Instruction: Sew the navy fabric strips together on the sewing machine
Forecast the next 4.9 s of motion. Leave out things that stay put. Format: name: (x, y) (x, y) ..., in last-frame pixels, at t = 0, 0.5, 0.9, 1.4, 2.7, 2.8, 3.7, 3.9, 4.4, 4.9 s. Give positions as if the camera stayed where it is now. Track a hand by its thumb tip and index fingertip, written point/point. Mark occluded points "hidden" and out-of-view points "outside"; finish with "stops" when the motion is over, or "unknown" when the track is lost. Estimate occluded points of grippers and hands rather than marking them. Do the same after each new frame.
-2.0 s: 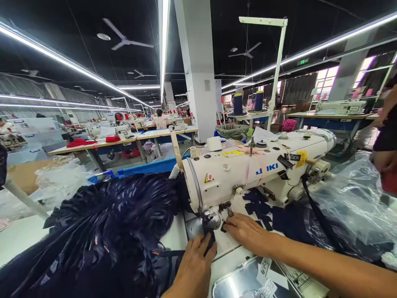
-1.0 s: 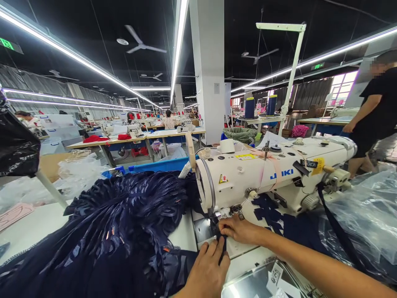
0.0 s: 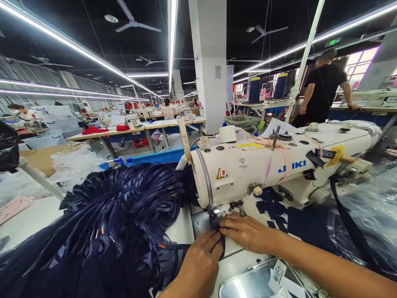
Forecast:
navy fabric piece with strap: (179, 256) (180, 250) (180, 247) (179, 245) (170, 245) (170, 244) (169, 229) (169, 223) (171, 218) (172, 217)
left hand: (210, 257)/(225, 245) (212, 248)/(224, 237) (212, 245)/(223, 233) (214, 238)/(223, 228) (200, 241)/(216, 231) (200, 241)/(216, 232) (198, 228)/(213, 221) (203, 225)/(206, 223) (197, 225)/(205, 215) (197, 223)/(206, 214)
right hand: (227, 233)/(220, 233) (227, 224)/(217, 223) (228, 222)/(217, 220) (226, 219)/(216, 219) (226, 231)/(220, 230) (225, 230)/(220, 230) (222, 217)/(217, 217) (219, 210)/(215, 211) (221, 217)/(219, 217) (220, 216)/(216, 216)

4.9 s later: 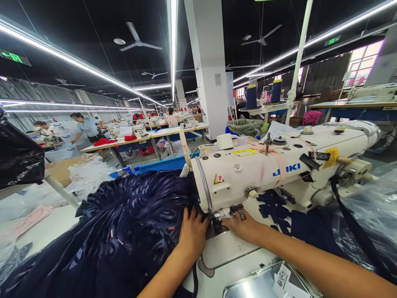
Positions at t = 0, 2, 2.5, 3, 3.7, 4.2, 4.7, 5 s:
navy fabric piece with strap: (177, 222) (166, 216) (172, 215) hidden hidden hidden hidden hidden
navy fabric piece with strap: hidden (210, 293) (190, 275) (175, 263) (190, 247) (187, 258) stops
left hand: (201, 228)/(209, 219) (210, 283)/outside unknown
right hand: (223, 220)/(219, 221) (165, 215)/(167, 214) (173, 210)/(170, 213) (210, 242)/(202, 243) (246, 229)/(248, 230) (243, 229)/(243, 236) (231, 228)/(230, 227) (231, 226)/(230, 231)

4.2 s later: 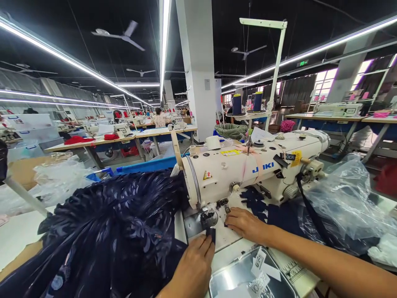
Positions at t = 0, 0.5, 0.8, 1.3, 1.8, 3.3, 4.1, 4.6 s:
navy fabric piece with strap: (175, 255) (175, 257) (177, 256) (176, 252) (175, 252) (169, 244) (167, 244) (167, 240)
left hand: (204, 264)/(217, 246) (206, 267)/(216, 246) (206, 264)/(215, 246) (206, 260)/(215, 251) (205, 255)/(216, 245) (198, 239)/(210, 235) (192, 244)/(209, 231) (194, 245)/(208, 232)
right hand: (228, 224)/(228, 230) (217, 224)/(217, 223) (217, 222)/(216, 227) (214, 226)/(214, 230) (217, 232)/(212, 234) (216, 224)/(209, 223) (216, 230)/(209, 231) (215, 231)/(208, 230)

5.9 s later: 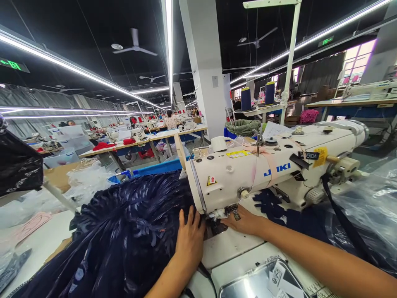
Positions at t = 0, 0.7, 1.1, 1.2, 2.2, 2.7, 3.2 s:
navy fabric piece with strap: (172, 232) (175, 228) (177, 222) (177, 221) (172, 222) (170, 227) (175, 218)
left hand: (200, 232)/(205, 221) (199, 228)/(208, 220) (199, 224)/(210, 215) (199, 224)/(210, 215) (196, 219)/(202, 226) (199, 225)/(201, 222) (182, 215)/(190, 212)

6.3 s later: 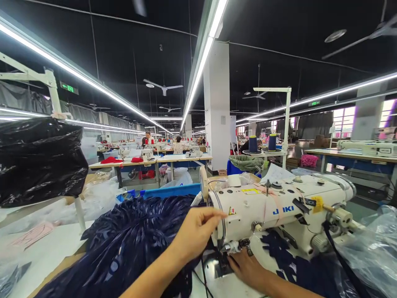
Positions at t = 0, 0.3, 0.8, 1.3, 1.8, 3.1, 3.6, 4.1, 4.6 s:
navy fabric piece with strap: (189, 267) (188, 241) (185, 260) (188, 264) (192, 261) (190, 255) stops
left hand: (221, 215)/(226, 220) (202, 167)/(203, 172) (217, 247)/(221, 246) outside outside (216, 257)/(221, 260) (219, 257)/(223, 260) (223, 254)/(225, 259) (222, 252)/(224, 255)
right hand: (231, 261)/(225, 259) (219, 245)/(217, 242) (232, 258)/(226, 258) (234, 260)/(229, 257) (231, 264)/(236, 273) (233, 249)/(228, 245) (228, 253)/(226, 246) stops

